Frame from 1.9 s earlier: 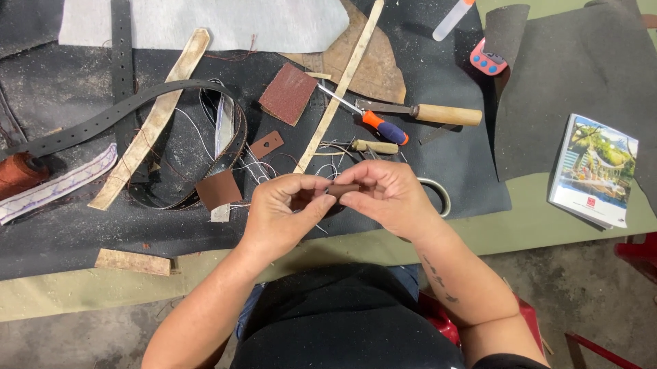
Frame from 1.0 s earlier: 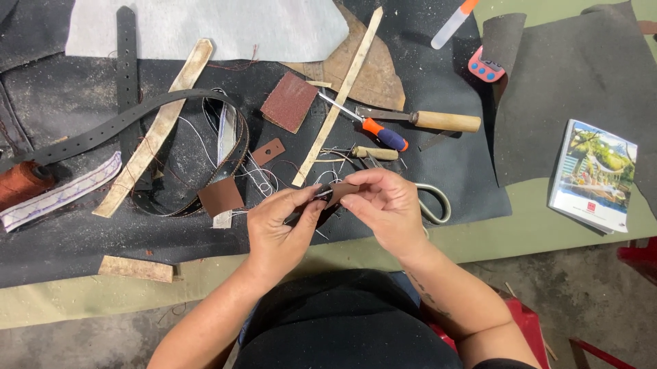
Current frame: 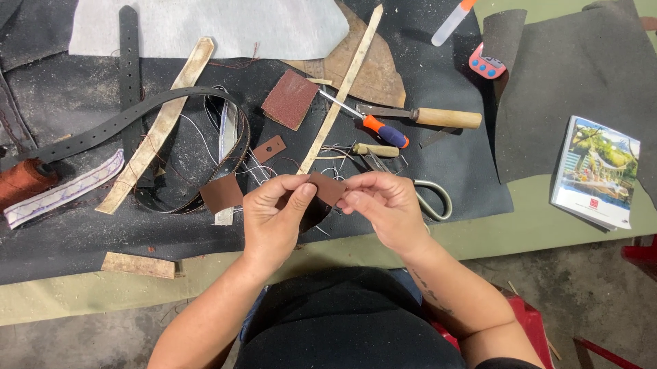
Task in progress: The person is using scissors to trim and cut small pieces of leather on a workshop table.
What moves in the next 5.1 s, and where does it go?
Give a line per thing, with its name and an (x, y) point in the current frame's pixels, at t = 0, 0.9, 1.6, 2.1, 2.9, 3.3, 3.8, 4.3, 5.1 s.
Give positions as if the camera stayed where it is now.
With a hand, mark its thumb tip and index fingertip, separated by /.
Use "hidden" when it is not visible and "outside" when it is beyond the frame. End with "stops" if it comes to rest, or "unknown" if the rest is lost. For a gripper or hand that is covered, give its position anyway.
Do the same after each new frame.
small brown leather piece: (326, 189) (342, 186) (301, 203) (278, 195) (284, 186) (312, 211) (313, 205) (287, 194) (284, 186)
black leather strap with white threads: (314, 213) (327, 211) (286, 230) (263, 227) (245, 198) (234, 181) stops
small wooden-handled awl: (375, 150) (375, 150) (375, 150) (375, 150) (375, 150) (375, 150) (375, 150) (375, 150) (359, 154)
left hand: (308, 186)/(310, 178) (324, 192)/(322, 179) (292, 206)/(284, 198) (268, 197)/(262, 185) (278, 190)/(274, 178) (313, 211)/(317, 195) (316, 211)/(320, 195) (280, 196)/(284, 187) (278, 195)/(275, 187)
right hand: (347, 197)/(345, 184) (343, 193)/(347, 175) (349, 174)/(346, 167) (370, 175)/(370, 173) (391, 195)/(399, 181) (326, 222)/(327, 206) (325, 208)/(325, 204) (376, 146)/(372, 143) (366, 158)/(366, 149)

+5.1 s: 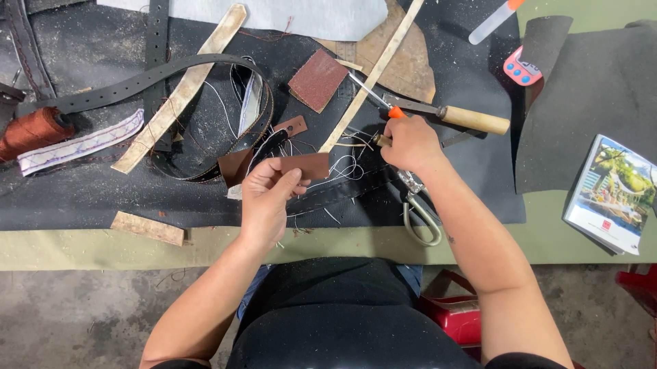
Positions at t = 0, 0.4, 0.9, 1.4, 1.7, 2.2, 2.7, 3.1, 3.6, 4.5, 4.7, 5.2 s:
small brown leather piece: (305, 166) (276, 162) (270, 161) (300, 168) (308, 179) (332, 192) (339, 188) (338, 187) (337, 185) (337, 178) stops
large metal scissors: (414, 191) (414, 191) (417, 196) (423, 239) (374, 251) (368, 252) (378, 242) (381, 246) (381, 246) (395, 240) (398, 239) (391, 233)
left hand: (297, 174)/(295, 165) (273, 167)/(266, 159) (287, 163)/(278, 152) (318, 172)/(315, 155) (326, 178)/(321, 171) (355, 189)/(348, 190) (362, 184)/(357, 182) (363, 184)/(356, 184) (364, 186)/(357, 188) (361, 192)/(349, 185) (361, 194)/(349, 181) (356, 182)/(358, 170)
right hand: (385, 149)/(387, 139) (404, 190)/(420, 176) (430, 231)/(448, 211) (442, 293)/(415, 234) (387, 307)/(354, 216) (394, 327)/(349, 218) (402, 321)/(359, 198) (405, 311)/(376, 249) (404, 299)/(385, 258) (415, 288)/(404, 260) (414, 283)/(412, 262) (412, 284)/(383, 251)

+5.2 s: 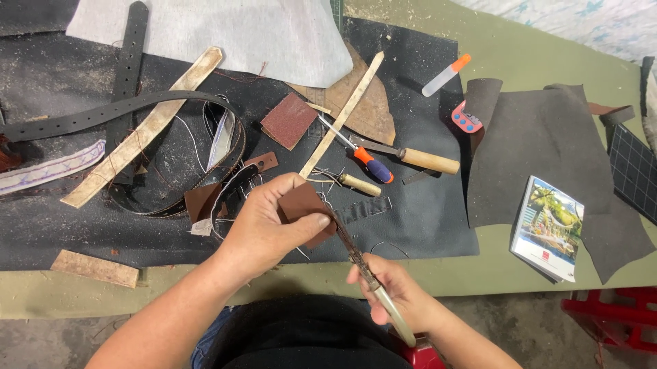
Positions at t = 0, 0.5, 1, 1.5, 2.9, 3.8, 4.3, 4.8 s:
small brown leather piece: (306, 212) (307, 214) (316, 217) (318, 218) (310, 221) (313, 218) (319, 223) (323, 223)
large metal scissors: (362, 266) (361, 269) (365, 267) (364, 268) (366, 239) (348, 259) (352, 263) (353, 262)
left hand: (327, 217)/(329, 206) (324, 219)/(315, 230) (334, 222)/(333, 237) (336, 224)/(330, 238) (321, 217)/(323, 220) (326, 212)/(322, 219) (327, 213)/(322, 223) (337, 214)/(325, 225)
right hand: (382, 317)/(353, 286) (398, 340)/(339, 263) (401, 336)/(350, 243) (392, 329)/(361, 287) (357, 295)/(340, 234) (370, 333)/(324, 239) (378, 335)/(325, 241) (375, 323)/(330, 264)

